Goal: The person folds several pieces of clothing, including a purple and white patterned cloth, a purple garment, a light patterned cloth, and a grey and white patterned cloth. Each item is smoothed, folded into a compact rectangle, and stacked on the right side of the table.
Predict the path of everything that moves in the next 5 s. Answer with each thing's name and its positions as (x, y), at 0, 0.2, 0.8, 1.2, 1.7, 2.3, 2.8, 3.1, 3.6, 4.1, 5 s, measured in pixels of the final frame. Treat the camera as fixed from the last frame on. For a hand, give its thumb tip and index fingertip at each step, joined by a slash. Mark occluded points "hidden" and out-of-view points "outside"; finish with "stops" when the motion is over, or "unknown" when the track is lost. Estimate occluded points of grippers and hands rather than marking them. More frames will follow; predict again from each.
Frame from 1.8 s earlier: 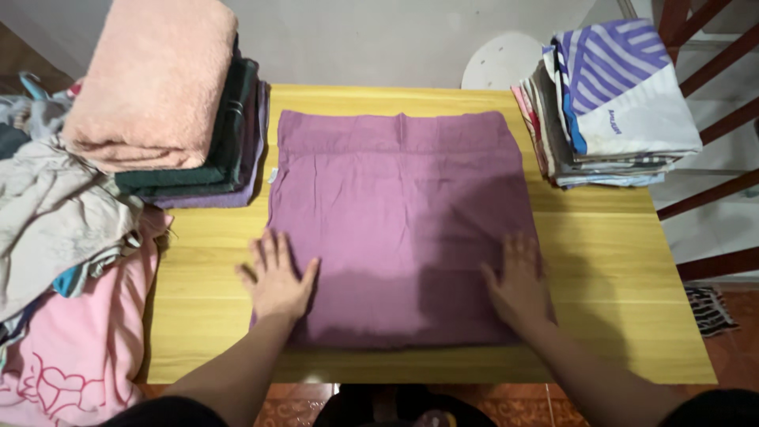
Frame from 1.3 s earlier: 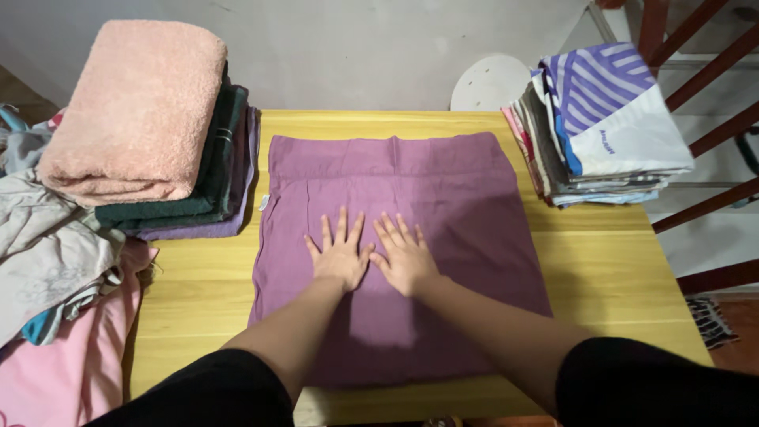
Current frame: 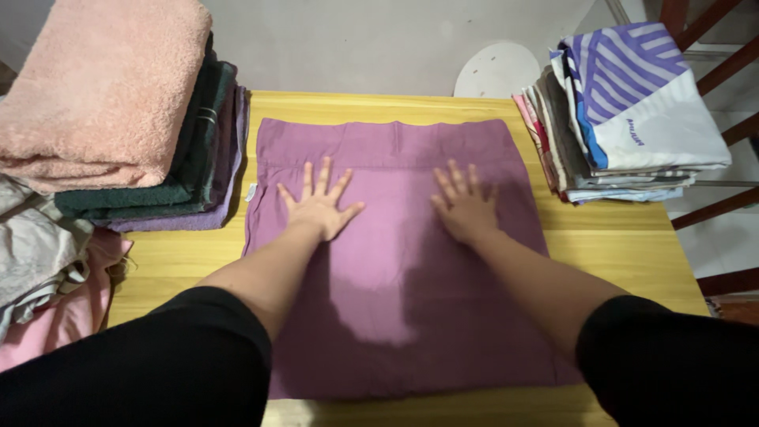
purple pillowcase: (397, 243) (397, 243) (397, 243) (397, 243) (397, 243) (409, 252) (399, 252) (382, 256) (376, 253) (352, 248) (340, 264)
left hand: (362, 205)/(348, 169) (343, 207)/(326, 171) (376, 290)/(359, 250) (310, 303)/(290, 261) (386, 271)/(369, 225) (441, 273)/(424, 224) (395, 210)/(380, 198) (370, 182)/(382, 191) (389, 179)/(401, 146) (308, 178)/(317, 134) (310, 268)/(295, 237)
right hand: (434, 199)/(439, 170) (476, 203)/(485, 174) (410, 307)/(410, 269) (483, 315)/(492, 275) (539, 293)/(576, 276) (564, 293)/(555, 273) (492, 243)/(469, 238) (425, 254)/(418, 217) (379, 312)/(376, 254) (318, 349)/(309, 268) (355, 267)/(332, 254)

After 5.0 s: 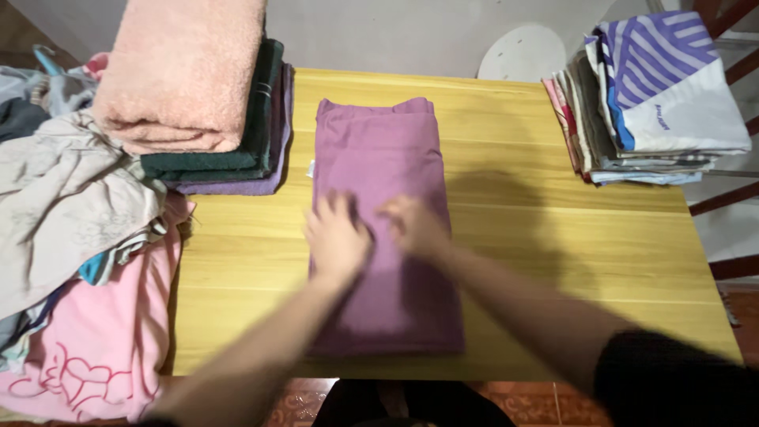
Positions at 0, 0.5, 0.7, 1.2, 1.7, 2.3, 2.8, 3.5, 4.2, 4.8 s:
purple pillowcase: (382, 223) (386, 220) (388, 218) (413, 209) (425, 207) (431, 217) stops
left hand: (358, 222)/(347, 194) (424, 308)/(395, 245) (407, 313)/(395, 246) (360, 292)/(396, 231) (341, 257)/(394, 219) (347, 251)/(387, 219) (372, 254)/(354, 207) (370, 273)/(352, 219) (363, 268)/(345, 219) (299, 266)/(295, 255)
right hand: (396, 226)/(376, 213) (418, 207)/(404, 181) (427, 211)/(418, 185) (457, 223)/(455, 198) (463, 242)/(462, 209) (466, 265)/(471, 227) (555, 231)/(555, 227) (544, 259)/(539, 261) (584, 237)/(572, 237) (584, 265)/(572, 263)

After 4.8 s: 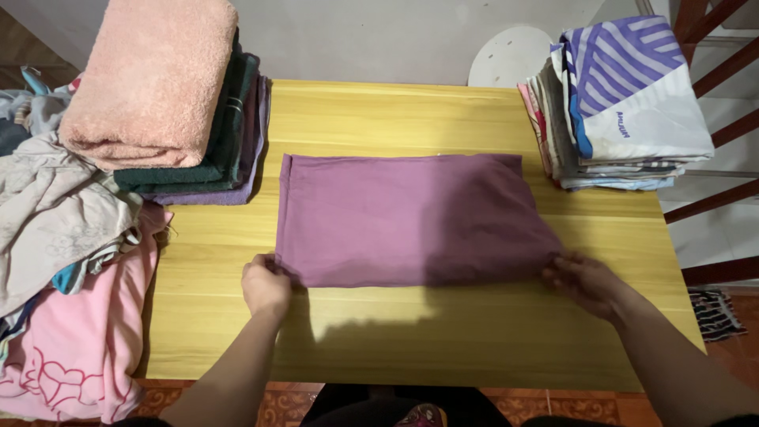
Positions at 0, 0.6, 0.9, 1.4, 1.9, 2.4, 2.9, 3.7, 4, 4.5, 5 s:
left hand: (278, 271)/(275, 261) (281, 228)/(273, 217) (298, 205)/(299, 185) (298, 211)/(283, 175) (385, 231)/(375, 200) (363, 236)/(348, 202) (351, 235)/(337, 201) (357, 198)/(339, 162) (355, 199)/(339, 162) (374, 167)/(349, 152) (474, 196)/(454, 183)
right hand: (561, 258)/(550, 257) (552, 194)/(551, 194) (510, 177)/(511, 171) (511, 166)/(528, 146) (388, 248)/(385, 215) (429, 248)/(435, 213) (459, 237)/(477, 200) (445, 190)/(450, 157) (469, 187)/(485, 152) (515, 194)/(533, 175) (517, 224)/(554, 213)

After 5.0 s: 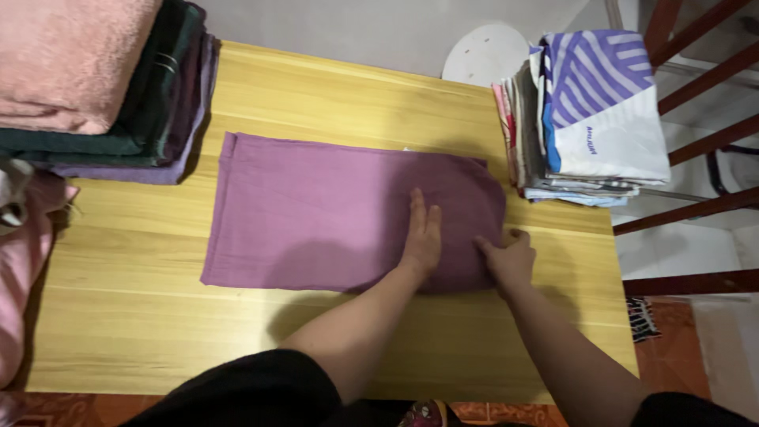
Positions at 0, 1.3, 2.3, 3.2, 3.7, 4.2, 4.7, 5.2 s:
purple pillowcase: (358, 216) (318, 213) (313, 215) (320, 221) (366, 229) (321, 216) (320, 218) (325, 223)
left hand: (436, 208)/(416, 190) (354, 133)/(352, 142) (393, 273)/(366, 224) (288, 235)/(273, 188) (323, 256)/(316, 210) (291, 159)/(313, 177) (299, 156)/(299, 166) (287, 155)/(289, 164)
right hand: (478, 241)/(515, 233) (341, 268)/(343, 227) (349, 202)/(339, 171) (396, 222)/(425, 202) (439, 232)/(448, 203) (332, 209)/(349, 155) (271, 229)/(281, 188) (298, 243)/(303, 200)

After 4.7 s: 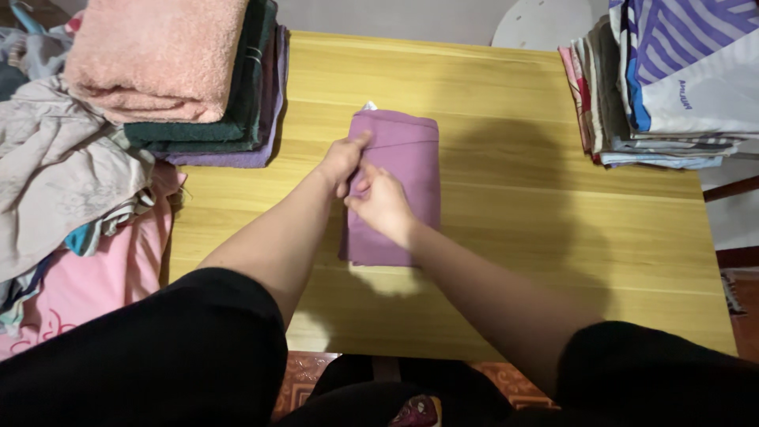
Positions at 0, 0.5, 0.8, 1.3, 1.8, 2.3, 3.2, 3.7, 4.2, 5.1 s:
purple pillowcase: (393, 187) (395, 192) (394, 199) (394, 199) (394, 199) (394, 199) (404, 208) (493, 157) (686, 59) (725, 65)
left hand: (370, 131)/(367, 142) (359, 130)/(359, 140) (361, 178)/(349, 165) (401, 271)/(403, 232) (390, 256)/(371, 217) (390, 252)/(362, 216) (371, 199)/(369, 203) (448, 140)/(439, 138) (615, 42)/(595, 24) (678, 93)/(666, 30)
right hand: (353, 197)/(359, 160) (375, 210)/(378, 170) (379, 210)/(367, 177) (370, 160)/(351, 139) (381, 155)/(372, 119) (414, 224)/(420, 185) (434, 204)/(436, 198) (529, 143)/(520, 130) (727, 47)/(714, 29) (749, 59)/outside

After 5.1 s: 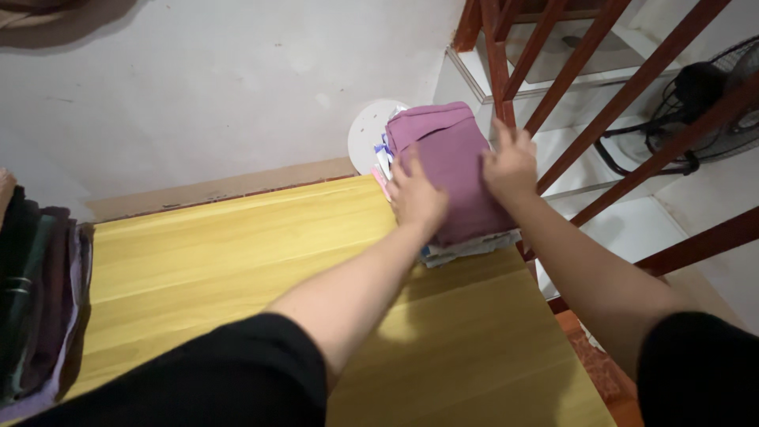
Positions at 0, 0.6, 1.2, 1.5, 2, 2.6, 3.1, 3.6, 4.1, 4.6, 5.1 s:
left hand: (441, 191)/(410, 146) (459, 238)/(449, 201) (397, 242)/(361, 210) (229, 300)/(210, 280) outside outside outside outside outside (153, 386)/(155, 385) (174, 345)/(186, 337)
right hand: (480, 152)/(493, 119) (404, 170)/(408, 137) (404, 146)/(419, 116) (358, 227)/(352, 215) (127, 357)/(133, 342) outside outside outside (86, 319)/(80, 313) (281, 266)/(278, 258) (232, 283)/(217, 272)

